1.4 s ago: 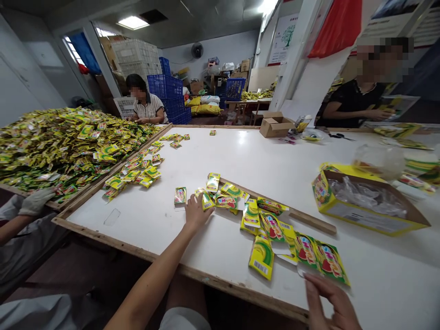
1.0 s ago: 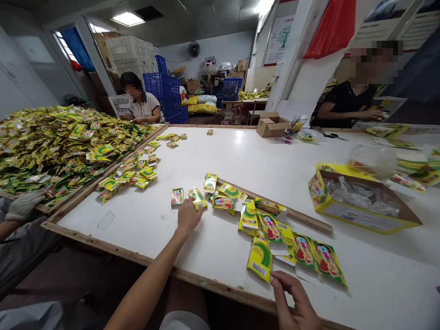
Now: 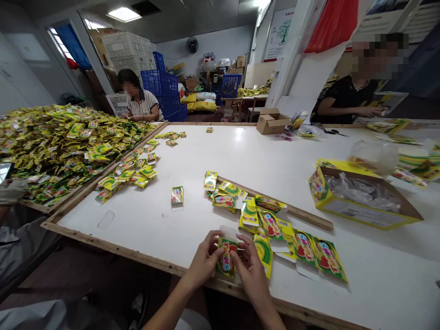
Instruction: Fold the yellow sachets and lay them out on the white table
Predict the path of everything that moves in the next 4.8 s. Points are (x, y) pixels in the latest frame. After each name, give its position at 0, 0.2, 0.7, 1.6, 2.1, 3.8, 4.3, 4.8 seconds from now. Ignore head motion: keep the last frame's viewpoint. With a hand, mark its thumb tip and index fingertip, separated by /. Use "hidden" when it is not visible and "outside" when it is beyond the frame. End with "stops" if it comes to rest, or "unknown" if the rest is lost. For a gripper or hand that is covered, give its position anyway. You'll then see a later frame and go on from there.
yellow-green sachet box: (227, 256) (224, 260) (223, 262) (238, 267) hidden hidden hidden hidden
yellow-green sachet box: (263, 252) (263, 252) (263, 252) (263, 252) (256, 247) (226, 262) hidden hidden
yellow-green sachet box: (177, 195) (177, 195) (177, 195) (177, 195) (177, 195) (177, 195) (176, 195) (227, 254)
left hand: (226, 247)/(223, 236) (225, 246)/(224, 245) (225, 242)/(226, 243) (231, 241)/(234, 245) (259, 262)/(251, 243) (227, 248)/(229, 248) (185, 200)/(174, 191) (214, 254)/(225, 235)
right hand: (232, 249)/(235, 238) (232, 245)/(228, 244) (229, 243)/(227, 243) (248, 261)/(244, 259) (345, 314)/(345, 308) (231, 249)/(227, 247) unknown

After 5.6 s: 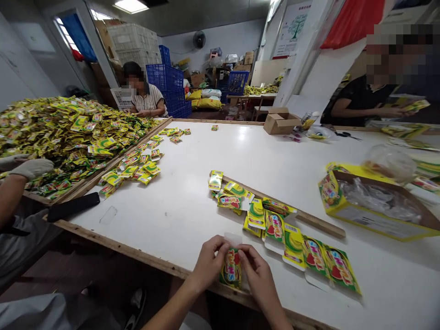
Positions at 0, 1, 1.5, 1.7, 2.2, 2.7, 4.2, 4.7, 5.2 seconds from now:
yellow-green sachet box: (230, 202) (230, 202) (230, 202) (233, 202) (237, 246) (238, 268) (239, 272) hidden hidden
yellow-green sachet box: (216, 181) (216, 181) (216, 181) (216, 181) (216, 181) (216, 181) (216, 181) (216, 181) (226, 239)
left hand: (229, 245)/(234, 251) (232, 248)/(233, 248) (232, 232)/(237, 228) (233, 211)/(238, 199) (243, 250)/(232, 224) (239, 257)/(238, 251) (238, 257)/(242, 258) (215, 194)/(216, 182) (229, 222)/(231, 226)

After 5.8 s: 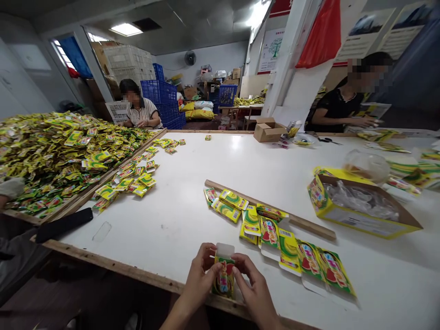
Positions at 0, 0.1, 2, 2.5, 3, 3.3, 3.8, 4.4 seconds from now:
yellow-green sachet box: (226, 210) (226, 210) (226, 210) (226, 210) (230, 210) (226, 239) (238, 278) (238, 280)
left hand: (223, 262)/(219, 252) (223, 261)/(222, 257) (219, 238)/(221, 233) (216, 207)/(213, 205) (218, 204)/(216, 201) (229, 237)/(229, 232) (232, 264)/(230, 253) (231, 260)/(234, 253)

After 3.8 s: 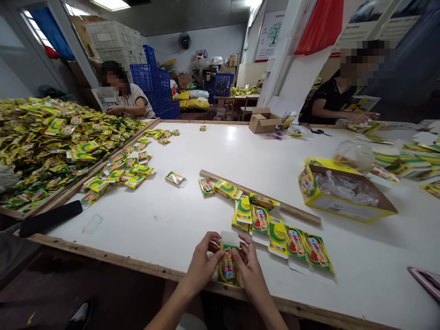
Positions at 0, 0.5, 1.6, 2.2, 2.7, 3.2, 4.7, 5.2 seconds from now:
yellow-green sachet box: (206, 186) (206, 186) (206, 186) (207, 186) (206, 202) (226, 256) (218, 262) hidden
left hand: (224, 250)/(223, 240) (223, 247)/(226, 240) (227, 248)/(232, 247) (215, 195)/(212, 186) (209, 208)/(205, 209) (224, 260)/(218, 238) (219, 247)/(220, 246) (222, 210)/(224, 197)
right hand: (234, 246)/(237, 235) (238, 246)/(237, 238) (238, 254)/(235, 251) unknown

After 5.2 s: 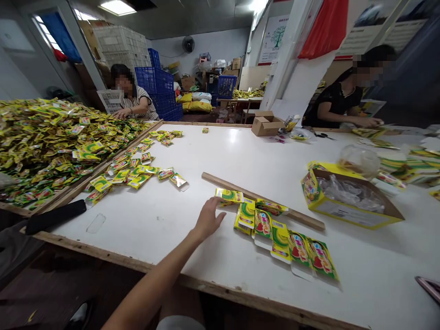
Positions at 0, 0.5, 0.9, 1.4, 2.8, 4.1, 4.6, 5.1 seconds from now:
yellow-green sachet box: (229, 195) (228, 215) (226, 264) (218, 264) (222, 264) (222, 266) hidden hidden
yellow-green sachet box: hidden (228, 198) (228, 198) (228, 198) (228, 198) (228, 198) (226, 200) (207, 209)
left hand: (225, 213)/(226, 200) (224, 213)/(222, 215) (224, 253)/(221, 243) (220, 244)/(221, 244) (221, 237)/(222, 242) (219, 249)/(217, 237) (222, 210)/(220, 202) (202, 207)/(204, 207)

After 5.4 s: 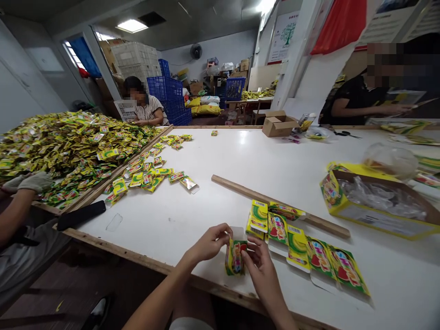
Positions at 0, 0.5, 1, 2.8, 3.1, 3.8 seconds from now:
yellow-green sachet box: (236, 256) (231, 267) (229, 266) hidden hidden hidden
yellow-green sachet box: (258, 216) (258, 216) (258, 216) (258, 212) (236, 240) (235, 268)
left hand: (232, 237)/(232, 238) (234, 253)/(229, 251) (229, 253)/(230, 243) (260, 245)/(265, 224) (238, 232)/(242, 221) (230, 256)/(232, 247)
right hand: (243, 248)/(246, 238) (240, 251)/(239, 252) (239, 253)/(239, 250) unknown

